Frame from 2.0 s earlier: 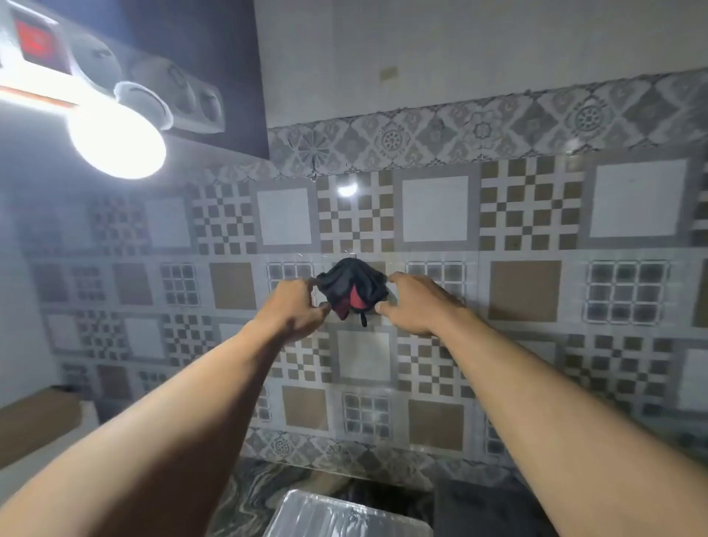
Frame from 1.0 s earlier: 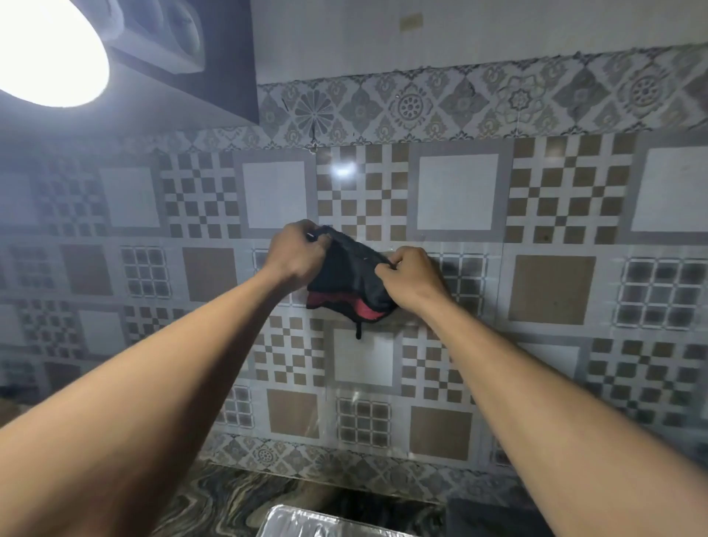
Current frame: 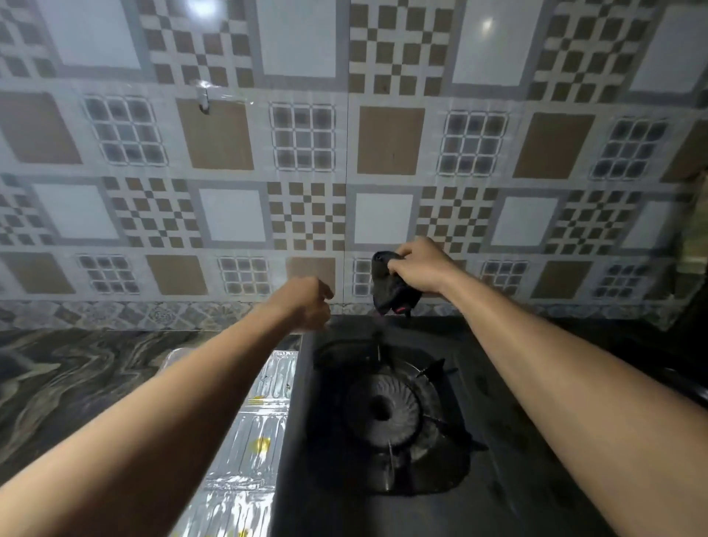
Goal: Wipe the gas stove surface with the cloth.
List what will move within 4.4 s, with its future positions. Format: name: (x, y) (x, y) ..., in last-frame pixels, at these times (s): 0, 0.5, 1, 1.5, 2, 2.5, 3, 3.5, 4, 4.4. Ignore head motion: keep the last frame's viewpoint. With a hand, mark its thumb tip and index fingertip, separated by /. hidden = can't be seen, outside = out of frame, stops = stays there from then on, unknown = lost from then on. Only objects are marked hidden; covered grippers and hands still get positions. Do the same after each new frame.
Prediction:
black and red cloth: (392, 285) (348, 323) (328, 331) (365, 322) (407, 321) (441, 320) (502, 319) (483, 342) (495, 353) (544, 378)
left hand: (319, 305)/(333, 293) (334, 340)/(315, 313) (332, 348)/(306, 319) (338, 341)/(308, 314) (398, 337)/(383, 309) (425, 350)/(394, 307) (430, 364)/(396, 313) stops
right hand: (390, 266)/(396, 276) (361, 313)/(355, 310) (338, 328)/(317, 315) (388, 329)/(361, 318) (421, 328)/(402, 312) (443, 330)/(435, 309) (501, 329)/(500, 310) (488, 358)/(483, 333) (501, 372)/(497, 345) (547, 400)/(545, 371)

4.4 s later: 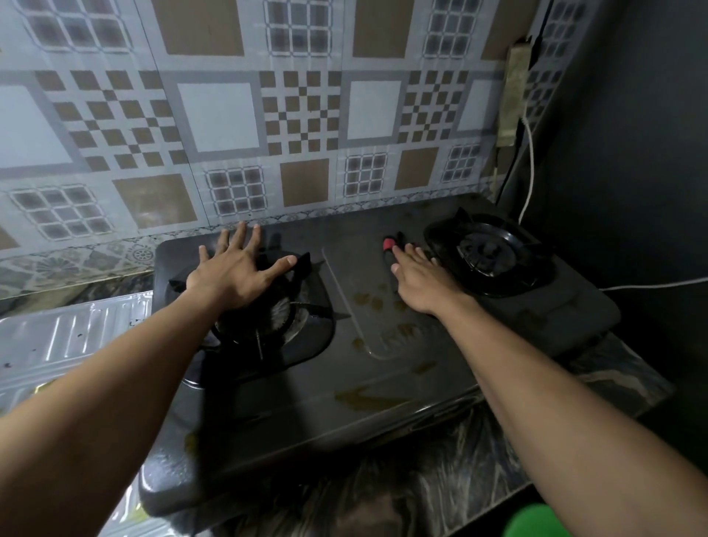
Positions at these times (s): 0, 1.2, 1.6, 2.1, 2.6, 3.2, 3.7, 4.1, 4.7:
black and red cloth: (395, 249) (437, 292) (346, 327) (393, 334) (452, 313) (521, 303) (556, 295) (579, 271) (547, 239)
left hand: (292, 259)/(258, 222) (299, 264)/(287, 236) (303, 271)/(285, 239) (326, 275)/(297, 246) (401, 292)/(396, 256) (447, 304)/(422, 274) (442, 307)/(416, 275) (441, 306)/(419, 267) (445, 299)/(413, 260)
right hand: (397, 265)/(397, 244) (442, 305)/(442, 280) (349, 348)/(343, 315) (406, 359)/(396, 323) (462, 332)/(456, 303) (530, 315)/(532, 297) (566, 310)/(569, 291) (586, 279)/(589, 268) (557, 236)/(541, 242)

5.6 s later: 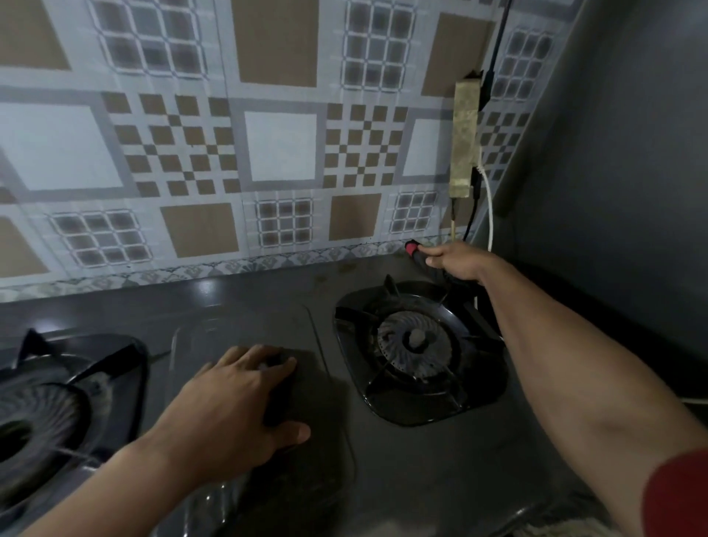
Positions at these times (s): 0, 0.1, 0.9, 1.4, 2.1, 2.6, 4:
black and red cloth: (419, 255) (404, 254) (329, 279) (265, 300) (158, 531) outside outside
left hand: (313, 426)/(304, 342) (315, 422)/(304, 342) (258, 405)/(242, 336) (198, 392)/(229, 355) outside outside outside
right hand: (425, 259)/(417, 247) (412, 257)/(404, 245) (311, 271)/(309, 270) (281, 331)/(265, 293) outside/(161, 492) outside outside

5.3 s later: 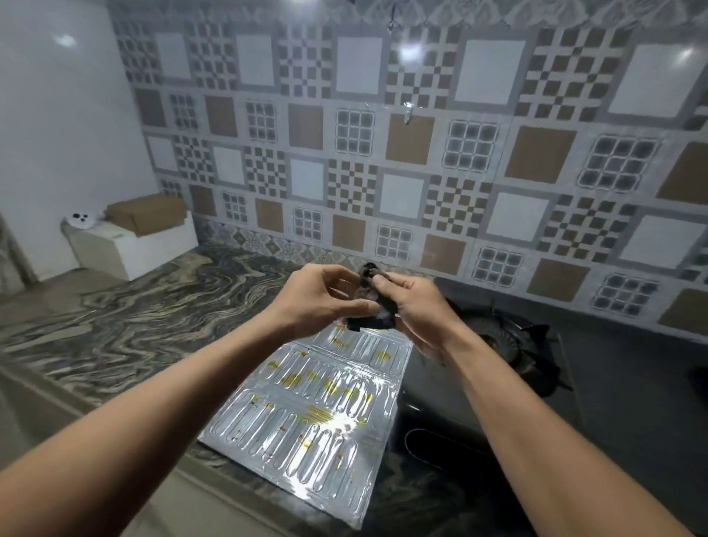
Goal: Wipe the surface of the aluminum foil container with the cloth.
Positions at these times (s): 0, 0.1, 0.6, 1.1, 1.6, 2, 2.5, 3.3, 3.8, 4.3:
black and red cloth: (373, 299) (361, 297) (323, 295) (337, 314) (359, 315) (358, 309) (342, 309) (360, 302) (397, 317) (393, 325)
left hand: (373, 308)/(363, 287) (349, 299)/(353, 279) (308, 265)/(313, 264) (326, 296)/(331, 291) (340, 297)/(343, 295) (321, 307)/(331, 289) (318, 310)/(330, 288) (318, 311)/(331, 289) (318, 311)/(330, 288) (313, 305)/(328, 291)
right hand: (378, 280)/(363, 287) (369, 283)/(355, 281) (336, 282)/(343, 279) (351, 301)/(349, 294) (368, 296)/(363, 297) (342, 305)/(363, 298) (329, 311)/(329, 302) (348, 301)/(355, 293) (385, 312)/(401, 309) (381, 321)/(396, 315)

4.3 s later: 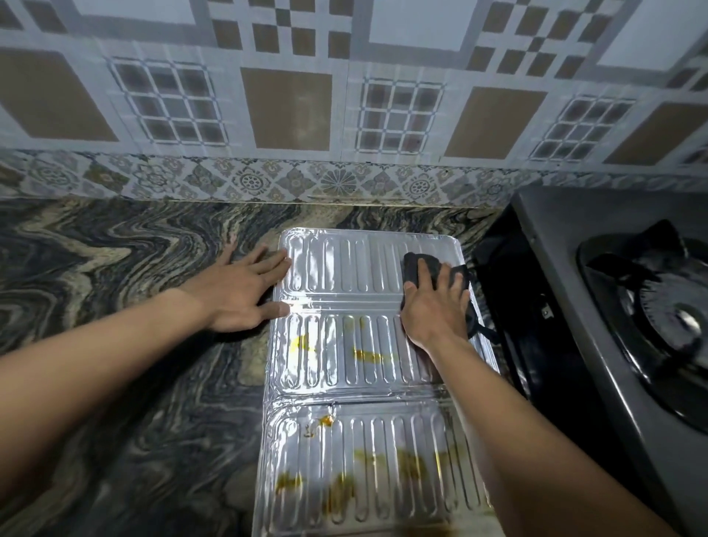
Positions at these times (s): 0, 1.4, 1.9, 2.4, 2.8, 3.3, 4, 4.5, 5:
black and red cloth: (434, 281) (440, 331) (376, 349) (326, 363) (311, 362) (343, 427) (450, 428) (356, 458) (434, 496)
left hand: (295, 310)/(294, 253) (282, 374)/(285, 267) (283, 376)/(286, 268) (281, 375)/(284, 268) (279, 373)/(284, 268) (282, 376)/(289, 276) (298, 411)/(288, 287) (297, 413)/(289, 308) (297, 413)/(292, 302)
right hand: (413, 282)/(427, 259) (421, 346)/(425, 312) (369, 376)/(354, 322) (328, 390)/(298, 350) (328, 381)/(302, 366) (342, 473)/(308, 406) (433, 449)/(429, 399) (334, 484)/(327, 426) (421, 524)/(413, 463)

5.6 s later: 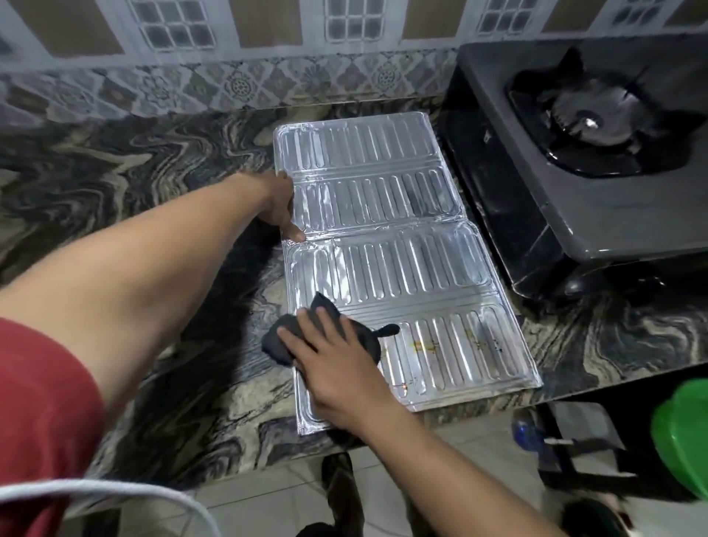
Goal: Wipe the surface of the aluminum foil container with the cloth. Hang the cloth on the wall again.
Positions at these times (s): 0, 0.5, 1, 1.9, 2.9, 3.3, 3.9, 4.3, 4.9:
black and red cloth: (315, 335) (482, 327) (333, 395) (486, 333) (560, 204) (661, 88) outside outside outside
left hand: (307, 244)/(286, 181) (310, 245)/(284, 183) (311, 246)/(288, 201) (307, 247)/(286, 206) (517, 178)/(497, 168) outside outside outside outside
right hand: (312, 371)/(285, 322) (464, 337)/(467, 300) (335, 428)/(296, 394) (483, 351)/(469, 312) (591, 189)/(580, 166) (698, 46)/(689, 30) outside outside outside

